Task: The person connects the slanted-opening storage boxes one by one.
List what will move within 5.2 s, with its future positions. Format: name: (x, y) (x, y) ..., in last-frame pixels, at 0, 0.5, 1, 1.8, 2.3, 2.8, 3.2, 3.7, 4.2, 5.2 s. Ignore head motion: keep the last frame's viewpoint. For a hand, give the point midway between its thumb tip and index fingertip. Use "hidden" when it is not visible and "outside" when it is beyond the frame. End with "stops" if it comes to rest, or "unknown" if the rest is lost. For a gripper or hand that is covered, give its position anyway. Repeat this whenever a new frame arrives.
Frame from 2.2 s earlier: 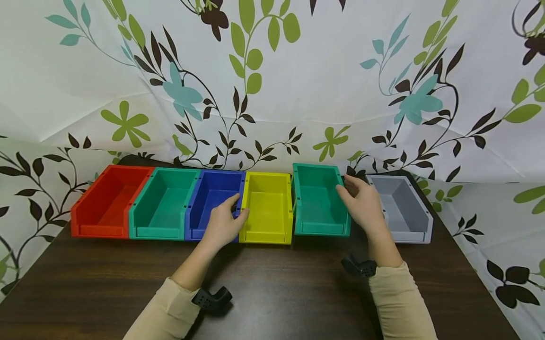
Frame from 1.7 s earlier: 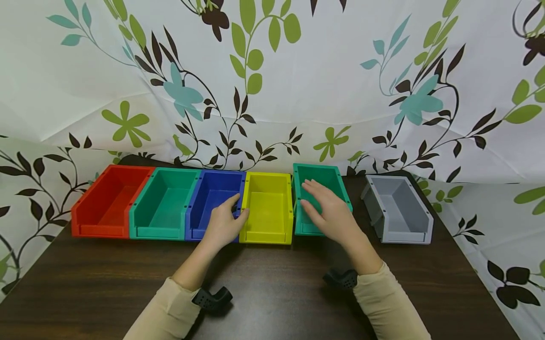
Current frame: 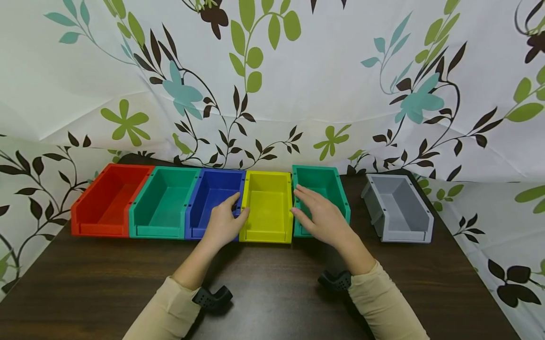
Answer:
green storage box: (320, 201) (319, 204) (318, 205) (317, 208) (307, 210) stops
gray storage box: (399, 208) (399, 208) (399, 208) (399, 208) (399, 208) (399, 209) (398, 209) (390, 208) (375, 203) (365, 201)
left hand: (241, 201) (241, 202) (241, 202) (241, 203) (229, 203) (243, 198) (281, 201) stops

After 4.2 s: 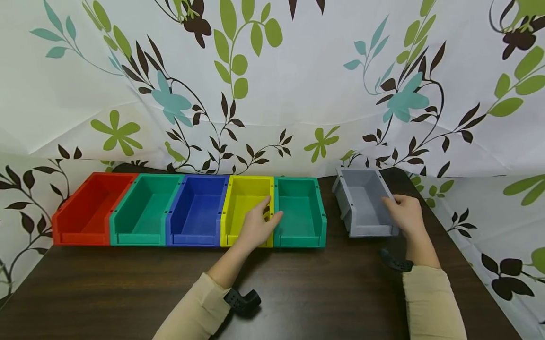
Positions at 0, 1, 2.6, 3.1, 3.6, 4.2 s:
gray storage box: (367, 202) (356, 200) stops
right hand: (388, 200) (378, 196) (373, 186) (356, 190) (331, 193) (328, 192)

